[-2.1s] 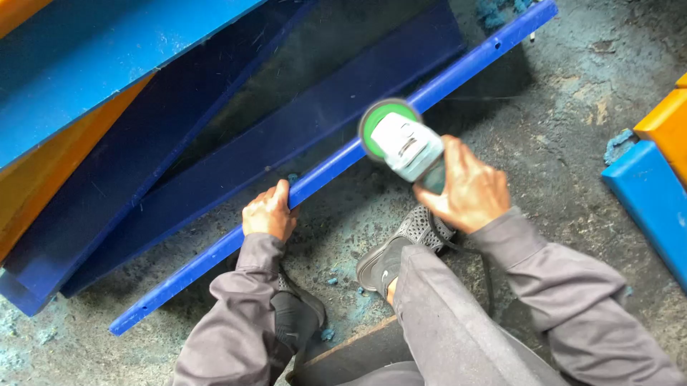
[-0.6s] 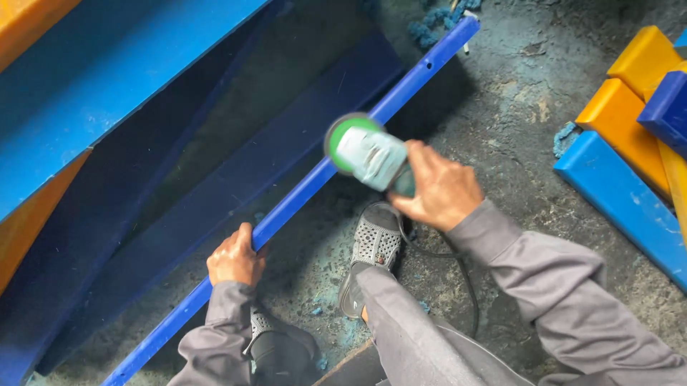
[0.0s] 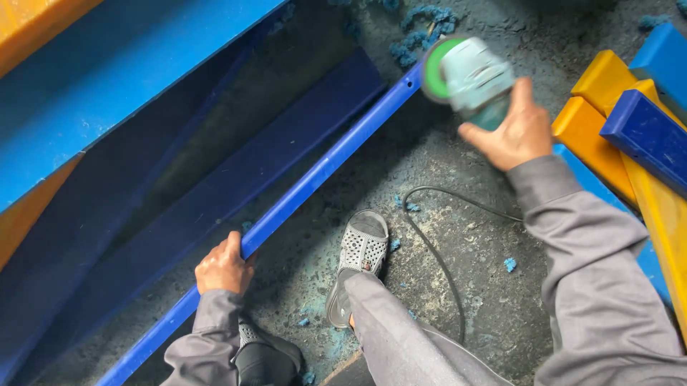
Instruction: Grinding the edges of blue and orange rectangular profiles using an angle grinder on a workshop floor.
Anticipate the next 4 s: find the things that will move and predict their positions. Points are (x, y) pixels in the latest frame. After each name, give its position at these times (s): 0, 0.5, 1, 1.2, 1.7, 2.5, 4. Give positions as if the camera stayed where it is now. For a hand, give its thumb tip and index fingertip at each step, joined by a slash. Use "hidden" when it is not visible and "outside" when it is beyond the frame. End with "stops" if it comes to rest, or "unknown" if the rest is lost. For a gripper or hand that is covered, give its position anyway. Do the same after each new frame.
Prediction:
angle grinder with green disc: (480, 88) (434, 112) (482, 96) (477, 78) (513, 133) (570, 199) (278, 222)
dark blue rectangular profile: (281, 212) (282, 208) (280, 210) (275, 215) (279, 217) (309, 206) (288, 175)
left hand: (255, 251)/(237, 244) (254, 252)/(237, 248) (250, 254)/(233, 247) (252, 255)/(235, 246) (234, 273)/(222, 255) (263, 254)/(260, 226) (148, 276)/(134, 273)
right hand: (462, 128)/(507, 91) (431, 148)/(461, 110) (467, 127)/(514, 94) (458, 119)/(496, 83) (489, 155)/(528, 123) (541, 213)/(569, 181) (294, 252)/(285, 199)

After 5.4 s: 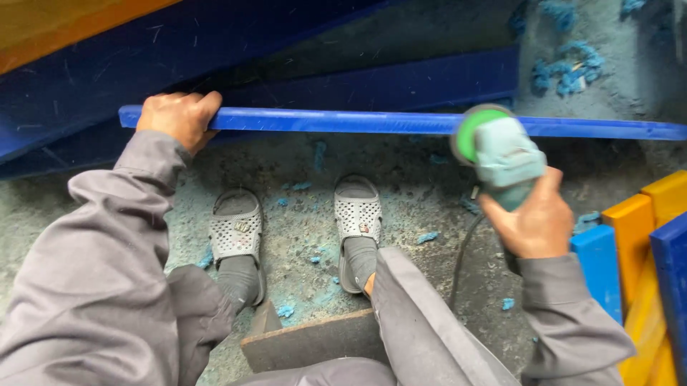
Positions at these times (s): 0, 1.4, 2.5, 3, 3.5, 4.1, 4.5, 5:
angle grinder with green disc: (508, 172) (453, 171) (199, 167) (196, 167) (228, 150) (177, 164) (344, 166) (189, 159)
dark blue rectangular profile: (413, 123) (373, 134) (271, 165) (281, 162) (279, 152) (299, 144) (290, 140) (306, 133)
left hand: (218, 124)/(208, 110) (146, 173)/(115, 130) (145, 156)/(130, 126) (154, 152)/(134, 126) (139, 153)/(125, 125) stops
right hand: (483, 195)/(537, 172) (434, 203)/(477, 168) (211, 199)/(200, 138) (208, 200)/(201, 142) (237, 186)/(238, 125) (195, 191)/(183, 137) (337, 202)/(359, 151) (208, 189)/(193, 133)

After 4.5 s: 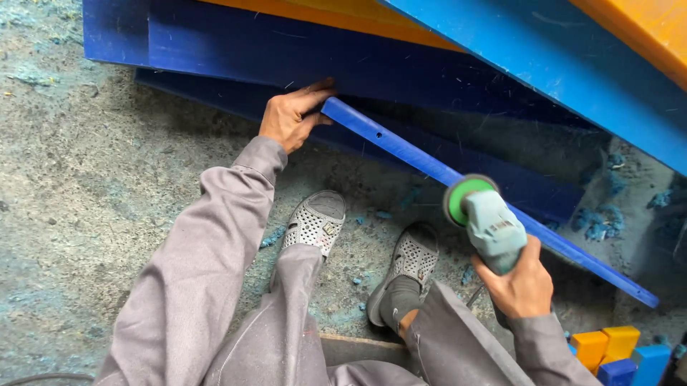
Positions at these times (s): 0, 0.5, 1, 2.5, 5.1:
angle grinder with green disc: (497, 238) (404, 166) (459, 214) (596, 311) outside
dark blue rectangular profile: (488, 200) (500, 202) (498, 208) (532, 225) outside
left hand: (326, 119)/(334, 90) (327, 121)/(334, 93) (328, 122)/(335, 92) (349, 113)/(351, 89) (649, 352)/(658, 323)
right hand: (473, 262)/(516, 234) (398, 198)/(431, 152) (443, 239)/(486, 207) (561, 318)/(606, 329) outside

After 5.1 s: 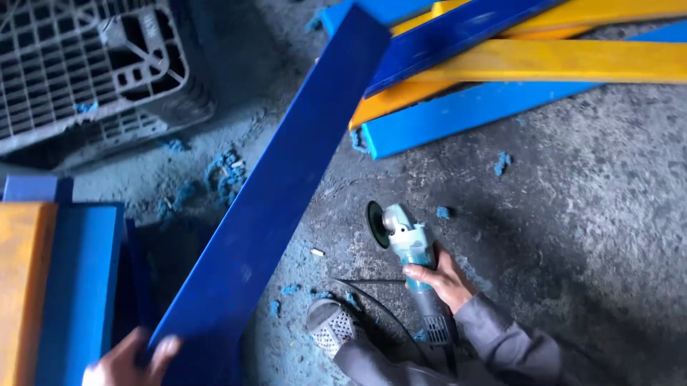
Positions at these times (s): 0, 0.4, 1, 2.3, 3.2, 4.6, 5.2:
angle grinder with green disc: (415, 261) (412, 273) (361, 274) (321, 298) (335, 293) (349, 294) (342, 293)
dark blue rectangular profile: (270, 204) (442, 24) hidden hidden hidden hidden hidden
dark blue rectangular profile: (247, 308) (247, 308) (247, 308) outside outside outside outside
left hand: (192, 371)/(163, 360) (230, 95)/(190, 33) outside outside outside outside outside
right hand: (406, 271)/(411, 244) (401, 288)/(403, 255) (361, 297)/(357, 268) (336, 328)/(327, 291) (339, 322)/(336, 286) (349, 321)/(346, 282) (338, 319)/(337, 278)

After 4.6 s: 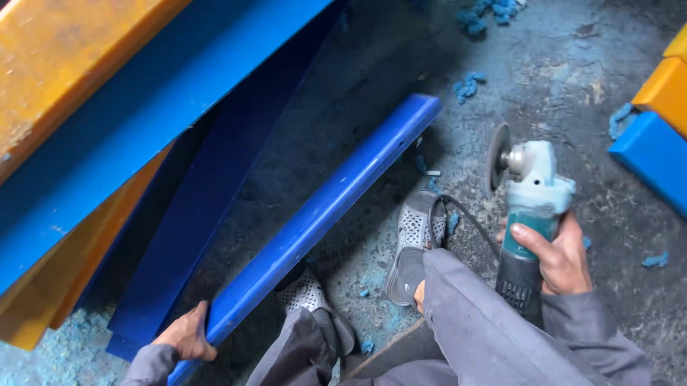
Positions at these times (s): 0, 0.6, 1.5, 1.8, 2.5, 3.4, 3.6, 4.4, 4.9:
angle grinder with green disc: (532, 211) (525, 204) (510, 208) (432, 203) (438, 203) (423, 211) (434, 205) (440, 199) (441, 211)
dark blue rectangular profile: (311, 223) (298, 208) (280, 265) (255, 298) (239, 299) (250, 312) (249, 305) (256, 305) (252, 300)
left hand: (215, 352)/(207, 299) (280, 242)/(258, 202) (278, 286)/(262, 279) (251, 319)/(235, 311) (235, 323)/(214, 319) (248, 329)/(226, 330) (244, 327)/(222, 328) (246, 331)/(223, 331) (245, 326)/(223, 326)
right hand: (517, 230)/(527, 199) (509, 220)/(522, 188) (499, 229)/(501, 183) (433, 240)/(423, 172) (438, 239)/(417, 175) (425, 244)/(400, 187) (429, 229)/(423, 176) (434, 227)/(423, 171) (436, 237)/(427, 184)

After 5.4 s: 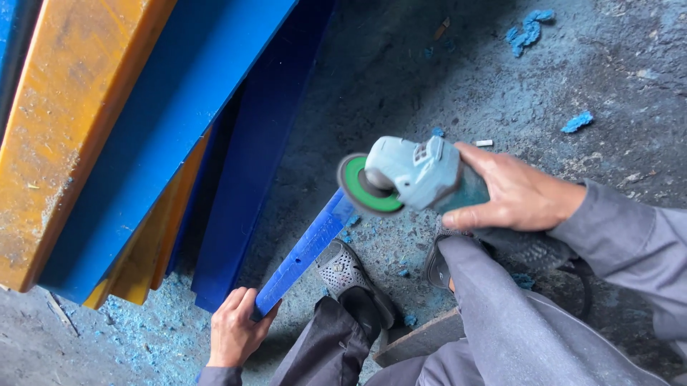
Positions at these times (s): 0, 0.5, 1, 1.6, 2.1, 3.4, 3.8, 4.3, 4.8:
angle grinder with green disc: (451, 184) (522, 160) (478, 145) (382, 124) (356, 166) (516, 24) (353, 182) (486, 64) (425, 85)
dark blue rectangular profile: (277, 286) (290, 240) (286, 219) (289, 210) (294, 204) stops
left hand: (277, 304)/(255, 306) (286, 262)/(268, 262) (310, 204)/(294, 190) (301, 212)/(282, 211) (303, 212)/(285, 209) stops
right hand: (449, 225)/(434, 154) (512, 187)/(508, 137) (459, 189)/(496, 125) (395, 165)/(413, 108) (373, 203)/(384, 153) (500, 86)/(570, 18) (379, 206)/(377, 156) (482, 119)/(538, 53) (441, 133)/(470, 69)

